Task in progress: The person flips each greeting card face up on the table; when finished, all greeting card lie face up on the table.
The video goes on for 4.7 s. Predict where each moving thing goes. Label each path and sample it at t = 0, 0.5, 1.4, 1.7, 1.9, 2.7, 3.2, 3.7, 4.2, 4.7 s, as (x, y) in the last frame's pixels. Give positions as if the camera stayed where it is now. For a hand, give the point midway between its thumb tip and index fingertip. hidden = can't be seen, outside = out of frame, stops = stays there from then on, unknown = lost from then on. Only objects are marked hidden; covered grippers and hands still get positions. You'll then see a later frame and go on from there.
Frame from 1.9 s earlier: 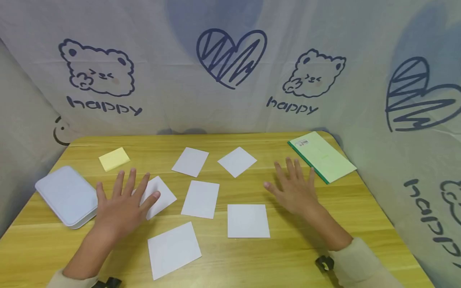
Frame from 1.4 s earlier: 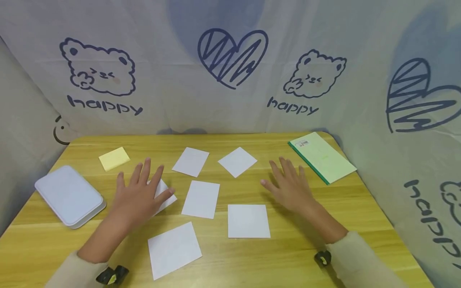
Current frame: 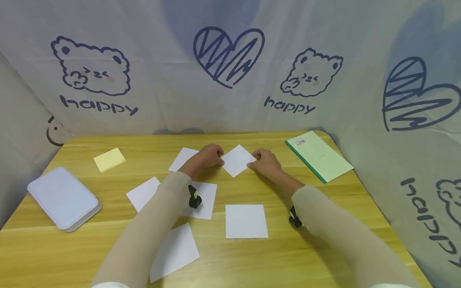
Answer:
white greeting card with four red calligraphy characters: (238, 161) (237, 158) (223, 170) (221, 170) (225, 166) (228, 175) (227, 199) (232, 172) (237, 157) (252, 174)
left hand: (222, 157) (222, 153) (203, 162) (201, 163) (203, 161) (210, 163) (221, 173) (208, 154) (215, 163) (232, 166)
right hand: (248, 159) (249, 158) (239, 170) (238, 170) (241, 166) (245, 158) (228, 173) (247, 158) (257, 153) (264, 155)

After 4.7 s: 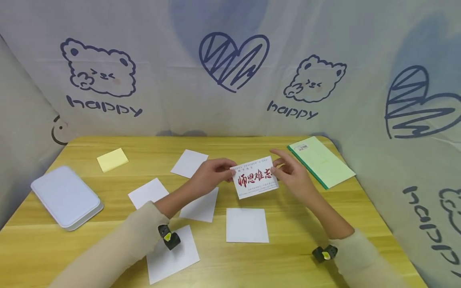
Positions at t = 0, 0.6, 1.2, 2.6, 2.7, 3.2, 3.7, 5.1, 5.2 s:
white greeting card with four red calligraphy characters: (255, 178) (266, 173) (269, 168) stops
greeting card with pink carnations: (247, 226) (247, 226) (247, 226) (247, 226) (247, 226) (245, 224) (247, 224) (216, 204) (215, 205)
left hand: (235, 169) (248, 162) (251, 158) (232, 195) (231, 200) (231, 208) (233, 206) (203, 182) (203, 182)
right hand: (266, 159) (275, 159) (275, 158) (261, 192) (258, 198) (254, 210) (257, 208) (236, 191) (236, 191)

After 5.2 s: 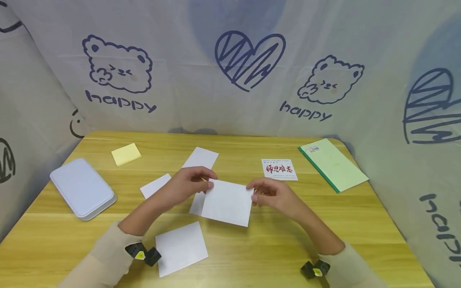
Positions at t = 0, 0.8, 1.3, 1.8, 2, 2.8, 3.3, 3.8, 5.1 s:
greeting card with pink carnations: (228, 202) (242, 196) (241, 204) (237, 184) (237, 186) (244, 191) (267, 198) (284, 204) (287, 202)
left hand: (215, 180) (236, 197) (225, 185) (216, 174) (217, 173) (224, 172) (246, 181) (263, 190) (252, 183)
right hand: (248, 190) (249, 186) (249, 182) (253, 177) (253, 178) (261, 176) (280, 180) (292, 185) (288, 180)

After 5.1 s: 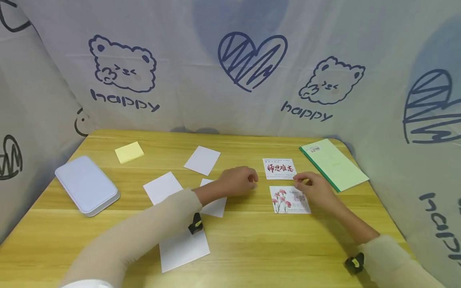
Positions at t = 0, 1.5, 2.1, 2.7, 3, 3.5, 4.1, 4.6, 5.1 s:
greeting card with sunflowers: (213, 201) (213, 199) (215, 198) (226, 191) (233, 189) (235, 195) (239, 188) (247, 178) (240, 199)
left hand: (253, 182) (209, 183) (209, 177) (216, 170) (220, 169) (224, 173) (226, 169) (222, 165) (229, 170)
right hand: (289, 179) (226, 186) (228, 184) (239, 176) (244, 174) (248, 176) (253, 171) (259, 163) (242, 172)

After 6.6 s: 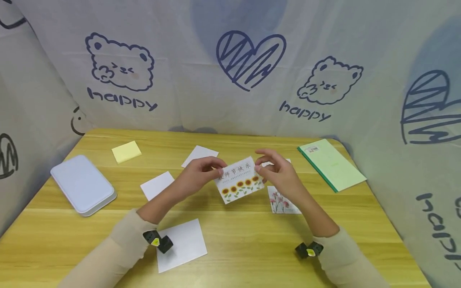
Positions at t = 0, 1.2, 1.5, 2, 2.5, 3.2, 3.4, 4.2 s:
greeting card with sunflowers: (239, 180) (241, 169) stops
left hand: (224, 169) (226, 156) (227, 154) (228, 156) (212, 147) (197, 148) (197, 149) (197, 142)
right hand: (253, 159) (251, 156) (249, 156) (250, 158) (236, 150) (214, 151) stops

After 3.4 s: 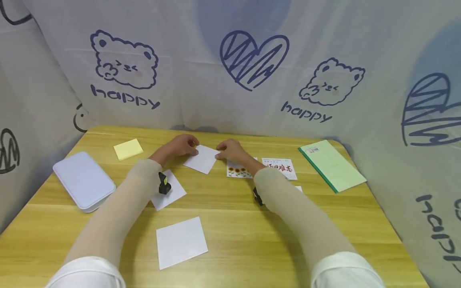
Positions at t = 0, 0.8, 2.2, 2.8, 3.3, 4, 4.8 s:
white greeting card with five red calligraphy characters: (202, 159) (203, 157) (227, 200) (231, 202) (243, 175) (240, 201) (246, 166)
left hand: (199, 148) (199, 141) (222, 174) (225, 174) (223, 166) (233, 180) (222, 163)
right hand: (215, 152) (216, 150) (243, 185) (247, 185) (260, 168) (242, 177) (262, 163)

